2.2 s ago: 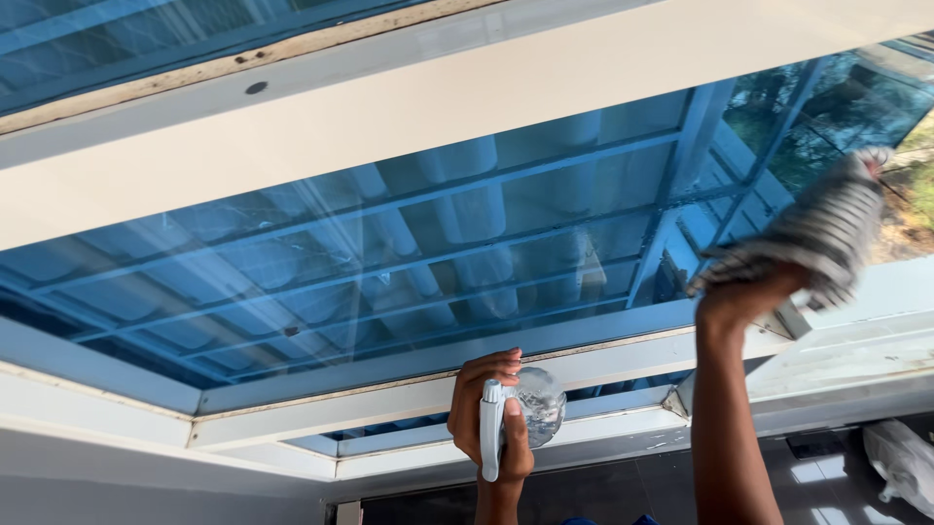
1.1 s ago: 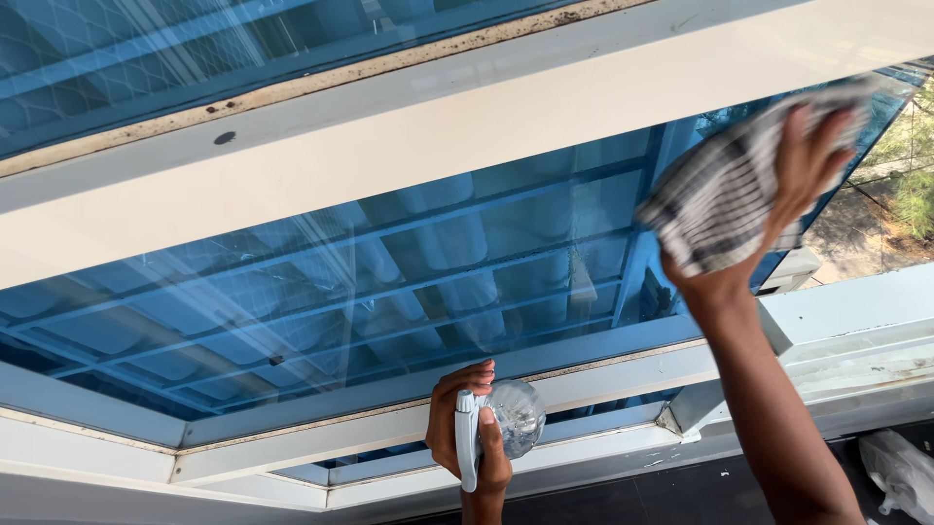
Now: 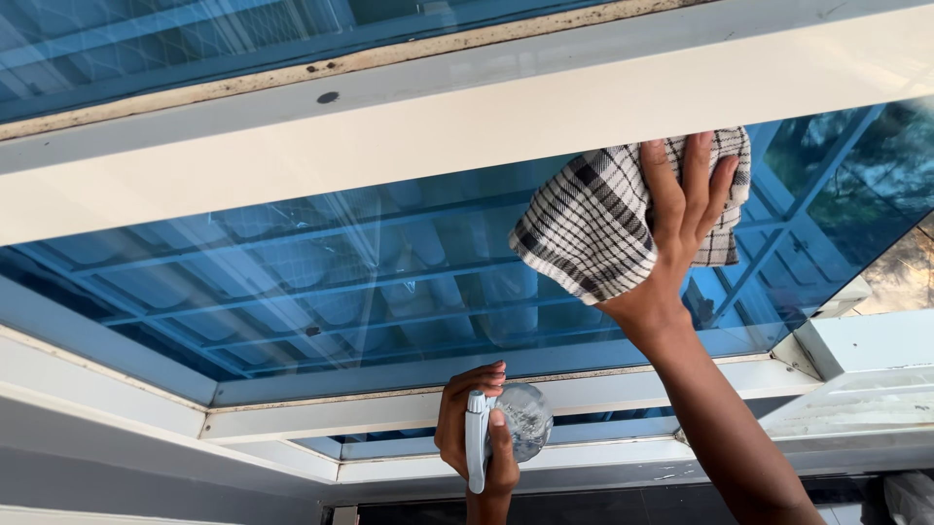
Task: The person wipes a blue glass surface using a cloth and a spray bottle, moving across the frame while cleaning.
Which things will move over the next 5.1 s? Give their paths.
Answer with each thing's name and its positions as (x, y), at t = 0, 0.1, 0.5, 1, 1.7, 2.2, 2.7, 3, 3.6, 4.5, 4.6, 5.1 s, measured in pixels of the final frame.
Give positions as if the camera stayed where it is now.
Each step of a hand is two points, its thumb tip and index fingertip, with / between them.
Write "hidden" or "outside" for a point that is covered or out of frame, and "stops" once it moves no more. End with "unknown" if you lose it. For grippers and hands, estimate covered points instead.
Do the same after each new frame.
black and white checkered cloth: (620, 211) (649, 206) (600, 213) (617, 213) (516, 224) (775, 199) (603, 311) (736, 201) (607, 234) (541, 223) (517, 258) (569, 253)
clear spray bottle with grey trigger head: (508, 424) (501, 427) (478, 437) (453, 451) (440, 449) (487, 441) (503, 433) (502, 431) (480, 433) (382, 444) (379, 446) (372, 445)
left hand: (497, 404)/(497, 388) (486, 407)/(487, 391) (463, 420)/(465, 403) (439, 434)/(442, 416) (423, 433)/(426, 416) (473, 424)/(474, 410) (490, 416)/(490, 400) (489, 411)/(488, 395) (466, 413)/(467, 396) (368, 426)/(373, 408) (365, 426)/(372, 410) (358, 426)/(367, 411)
right hand: (560, 222)/(650, 158) (580, 213)/(690, 157) (522, 215)/(609, 159) (557, 225)/(623, 178) (464, 240)/(499, 167) (709, 221)/(699, 201) (560, 333)/(567, 305) (668, 241)/(682, 204) (547, 261)/(577, 215) (511, 206)/(567, 161) (489, 248)/(508, 235) (527, 269)/(563, 231)

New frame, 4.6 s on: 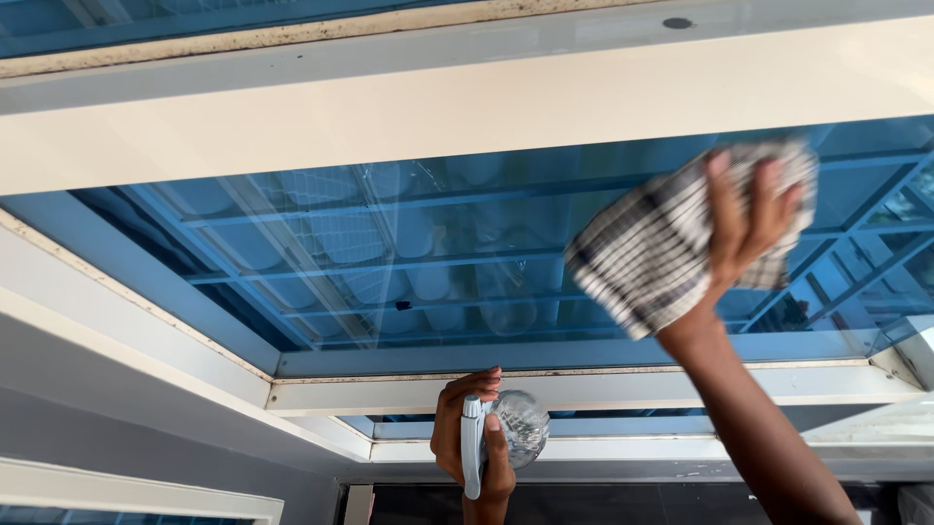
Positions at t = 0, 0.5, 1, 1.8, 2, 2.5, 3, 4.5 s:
black and white checkered cloth: (686, 233) (709, 235) (548, 288) (540, 268) (579, 206) (474, 291) (454, 226) (376, 238)
clear spray bottle with grey trigger head: (505, 429) (496, 428) (501, 437) (517, 450) (491, 455) (406, 453) (384, 449) (369, 430)
left hand: (490, 408)/(491, 391) (482, 407)/(483, 392) (486, 418)/(482, 400) (505, 430)/(498, 411) (479, 432)/(476, 413) (392, 430)/(394, 410) (368, 430)/(373, 408) (348, 409)/(356, 395)
right hand: (635, 224)/(696, 206) (651, 250)/(706, 211) (515, 329)/(520, 289) (500, 327)/(498, 256) (542, 211)/(590, 163) (433, 328)/(443, 266) (390, 264)/(420, 176) (325, 274)/(347, 192)

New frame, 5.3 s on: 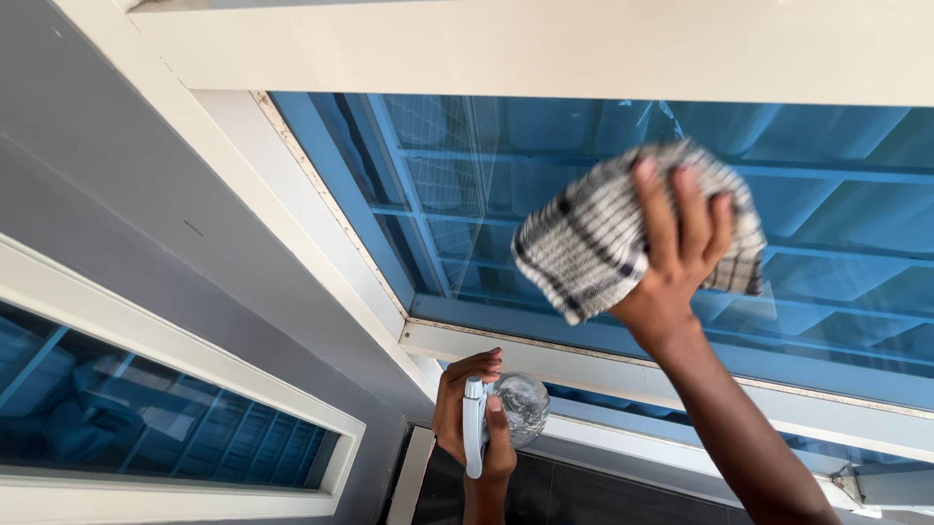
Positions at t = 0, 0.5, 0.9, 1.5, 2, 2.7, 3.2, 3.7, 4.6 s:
black and white checkered cloth: (630, 230) (724, 362) (646, 390) (587, 336) (580, 347) (429, 222) (552, 221) (750, 316) (729, 274)
clear spray bottle with grey trigger head: (506, 413) (559, 449) (593, 473) (589, 437) (605, 417) (675, 419) (757, 492) outside outside
left hand: (495, 389)/(493, 373) (584, 420)/(588, 416) (605, 448)/(622, 423) (579, 393)/(581, 368) (626, 446)/(569, 351) (506, 289)/(522, 247) (594, 284)/(596, 228) (799, 359)/(862, 330) (814, 337)/(808, 258)
right hand: (570, 252)/(613, 192) (702, 345)/(691, 282) (681, 383)/(655, 367) (583, 500)/(592, 377) (587, 424)/(603, 361) (668, 381)/(669, 341) (764, 449)/(789, 411) outside (905, 502)/(928, 453)

